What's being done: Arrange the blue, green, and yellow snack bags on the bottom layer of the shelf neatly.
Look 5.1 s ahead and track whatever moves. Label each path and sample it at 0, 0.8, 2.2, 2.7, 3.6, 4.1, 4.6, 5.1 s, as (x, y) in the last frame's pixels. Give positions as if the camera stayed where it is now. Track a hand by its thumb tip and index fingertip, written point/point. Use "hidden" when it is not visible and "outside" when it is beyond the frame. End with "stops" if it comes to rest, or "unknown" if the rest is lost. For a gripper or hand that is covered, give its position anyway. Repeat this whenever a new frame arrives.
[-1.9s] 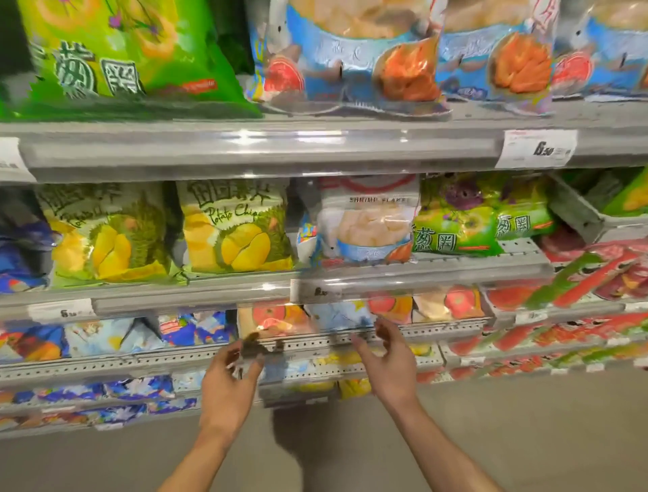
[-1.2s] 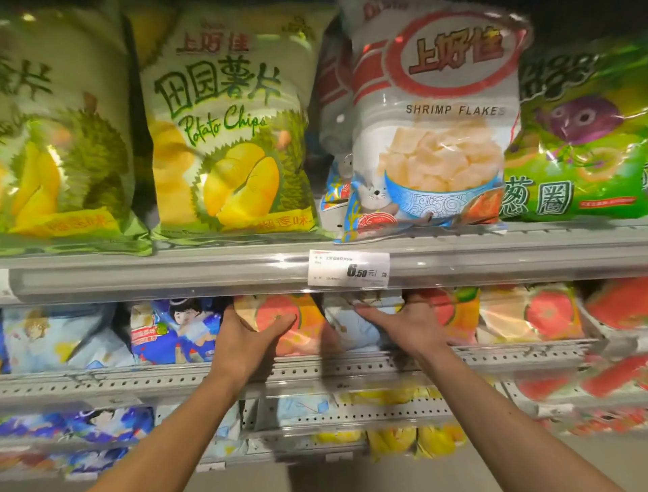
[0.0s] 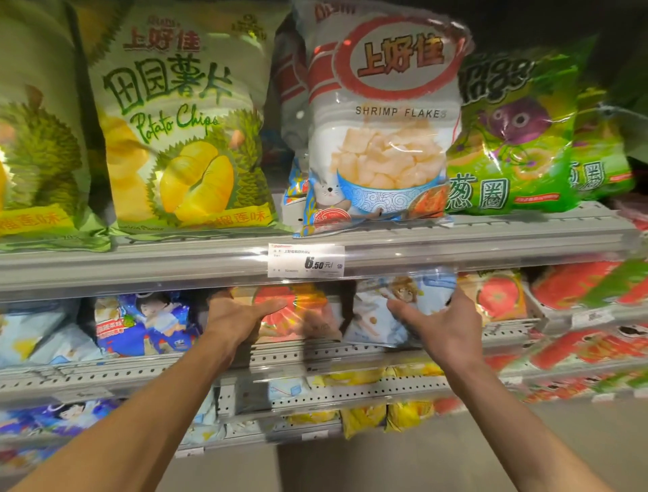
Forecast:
peach grapefruit-print snack bag: (289, 312) (327, 313) (364, 309) stops
light blue corn stick bag: (400, 308) (411, 338) (234, 322) (256, 321) (287, 316) stops
light blue corn stick bag: (40, 335) (40, 335) (40, 335) (40, 335) (40, 335) (27, 336) (12, 336) (14, 333)
dark blue Lonely God bag: (144, 325) (144, 325) (144, 325) (144, 325) (144, 325) (137, 328) (126, 325) (167, 340)
left hand: (290, 305)/(267, 311) (335, 304)/(312, 308) (135, 398)/(135, 371) (136, 394)/(139, 359) outside outside/(19, 311) outside (5, 330)/(6, 296)
right hand: (388, 304)/(415, 294) (406, 367)/(419, 342) (215, 306)/(240, 306) (231, 316)/(262, 298) (94, 348)/(158, 321) (103, 317)/(138, 326) (88, 310)/(122, 320) (120, 350)/(171, 328)

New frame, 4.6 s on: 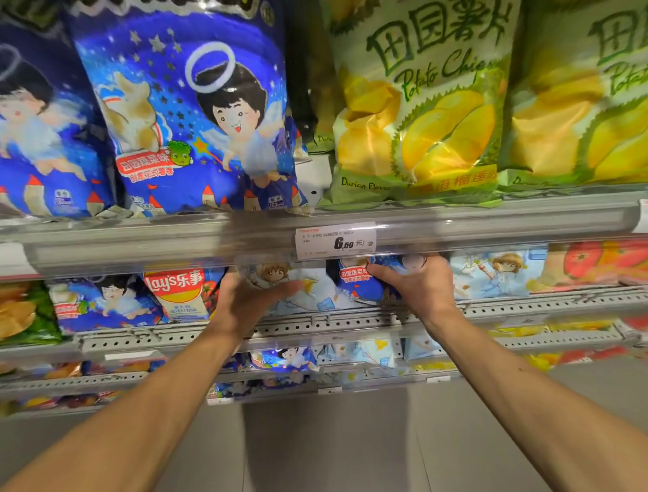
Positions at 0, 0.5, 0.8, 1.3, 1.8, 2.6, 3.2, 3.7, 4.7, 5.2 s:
light blue corn stick bag: (294, 287) (299, 285) (359, 281) (395, 278) stops
dark blue Lonely God bag: (380, 279) (441, 293) (509, 306) (528, 315) (419, 322) (286, 293) (280, 291) (284, 287) stops
dark blue Lonely God bag: (104, 301) (104, 301) (104, 301) (104, 301) (104, 301) (104, 301) (104, 301) (104, 301) (108, 302) (87, 303)
left hand: (301, 285)/(292, 265) (313, 281)/(288, 252) (377, 272)/(347, 264) (419, 281)/(382, 261) (321, 317)/(310, 302) (216, 365)/(211, 317) (188, 353)/(211, 323) (166, 356)/(170, 330) (112, 311)/(83, 274) (97, 293)/(67, 273)
right hand: (366, 265)/(393, 274) (428, 300)/(446, 281) (497, 333)/(505, 320) (517, 353)/(524, 330) (403, 364)/(416, 337) (279, 278)/(302, 265) (277, 293)/(301, 275) (286, 327)/(309, 307) (169, 300)/(202, 276) (159, 284)/(196, 273)

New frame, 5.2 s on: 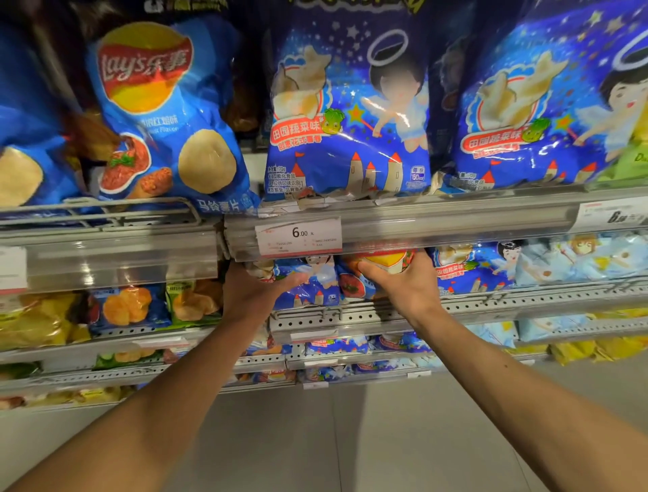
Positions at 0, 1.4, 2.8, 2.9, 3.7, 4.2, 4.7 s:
dark blue Lonely God bag: (299, 283) (389, 274) stops
blue Lay's chip bag: (380, 273) (533, 340) (276, 286) (278, 286) (281, 286) (280, 287) (296, 290)
left hand: (305, 274)/(273, 255) (395, 273)/(366, 284) (183, 352)/(198, 330) (186, 348)/(200, 329) (190, 352)/(199, 339) (196, 347)/(203, 321) (82, 326)/(75, 304)
right hand: (360, 265)/(382, 254) (519, 359)/(524, 334) (248, 264)/(274, 251) (253, 262)/(278, 248) (265, 278)/(294, 260) (262, 295)/(302, 271) (173, 318)/(198, 293)

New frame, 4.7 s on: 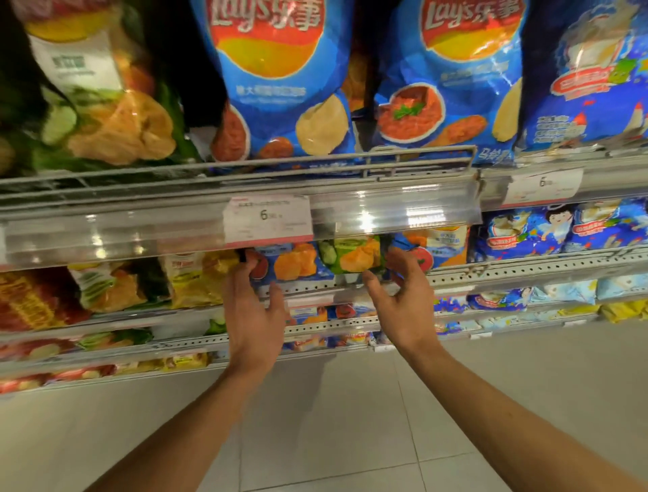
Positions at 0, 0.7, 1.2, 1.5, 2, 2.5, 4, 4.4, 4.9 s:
blue Lay's chip bag: (289, 263) (294, 264) (283, 267) (282, 269) (276, 269) (289, 268) (366, 252) stops
green Lay's cucumber chip bag: (352, 255) (344, 257) (337, 257) (337, 257) (337, 260) (374, 280) (510, 319) (367, 321) (269, 272)
left hand: (272, 283)/(257, 263) (294, 251)/(270, 240) (286, 251)/(268, 233) (286, 251)/(263, 231) (280, 253)/(269, 231) (289, 253)/(267, 239) (376, 274)/(347, 250) (242, 314)/(245, 303) (196, 331)/(193, 309)
right hand: (364, 273)/(381, 250) (326, 245)/(342, 242) (318, 244)/(339, 258) (323, 245)/(348, 250) (323, 253)/(352, 259) (366, 278)/(390, 252) (496, 356)/(517, 323) (352, 362)/(382, 326) (264, 263)/(297, 235)

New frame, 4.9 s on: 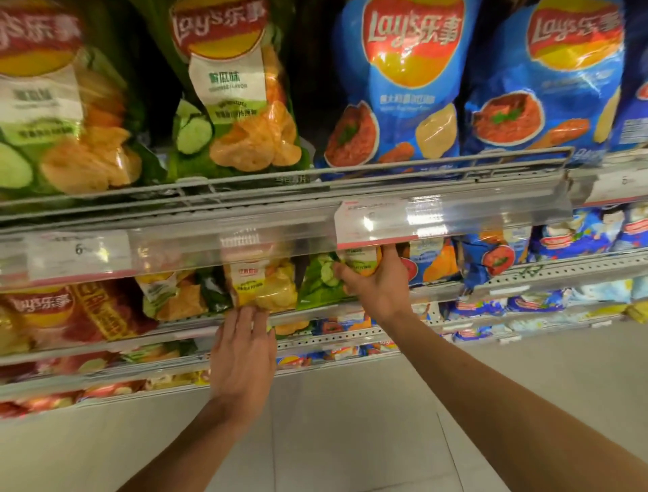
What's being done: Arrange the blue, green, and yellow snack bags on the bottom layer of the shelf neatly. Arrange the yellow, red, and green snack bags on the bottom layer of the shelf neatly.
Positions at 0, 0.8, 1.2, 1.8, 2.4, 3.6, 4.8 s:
green Lay's cucumber chip bag: (182, 294) (182, 294) (182, 294) (169, 298) (181, 296) (210, 287) (234, 291)
yellow Lay's chip bag: (261, 282) (261, 282) (261, 282) (248, 289) (259, 287) (321, 321) (247, 346)
left hand: (267, 337)/(262, 316) (272, 336)/(268, 309) (215, 344)/(216, 326) (170, 294)/(150, 266) (190, 288)/(172, 267) (219, 276)/(190, 279) (204, 334)/(195, 311)
right hand: (334, 268)/(362, 240) (335, 283)/(365, 260) (343, 311)/(375, 295) (225, 296)/(263, 272) (239, 284)/(281, 262) (307, 347)/(349, 311) (234, 382)/(290, 330)

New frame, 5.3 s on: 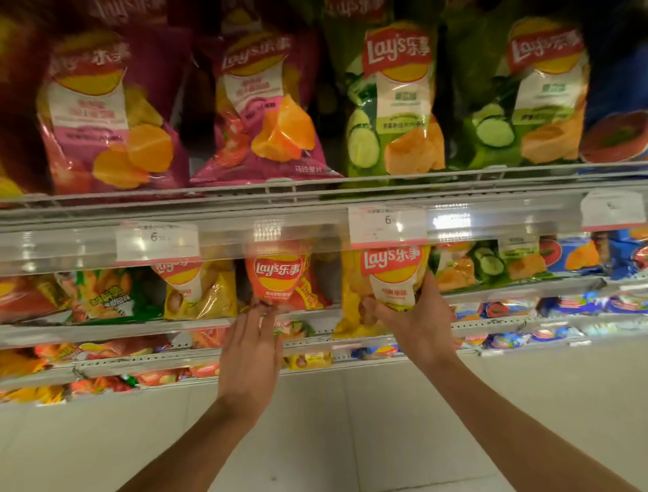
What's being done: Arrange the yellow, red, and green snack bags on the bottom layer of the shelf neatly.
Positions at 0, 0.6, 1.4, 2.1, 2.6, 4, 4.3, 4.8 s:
yellow Lay's chip bag: (383, 288) (355, 276) (366, 276) (344, 273) stops
yellow Lay's chip bag: (198, 290) (198, 290) (198, 290) (198, 290) (201, 291) (255, 280) (286, 276) (283, 276)
red Lay's chip bag: (283, 278) (283, 278) (283, 278) (283, 278) (277, 284) (387, 324) (384, 329) (342, 340)
left hand: (274, 341)/(270, 313) (268, 346)/(268, 327) (275, 347)/(272, 324) (162, 319)/(146, 302) (213, 291)/(180, 261) (261, 263)/(231, 252) (299, 273)/(270, 263) (300, 301)/(269, 268)
right hand: (362, 303)/(397, 276) (338, 279)/(373, 256) (356, 292)/(394, 269) (265, 317)/(298, 294) (246, 297)/(296, 259) (358, 353)/(403, 325) (354, 359)/(399, 327) (309, 375)/(356, 334)

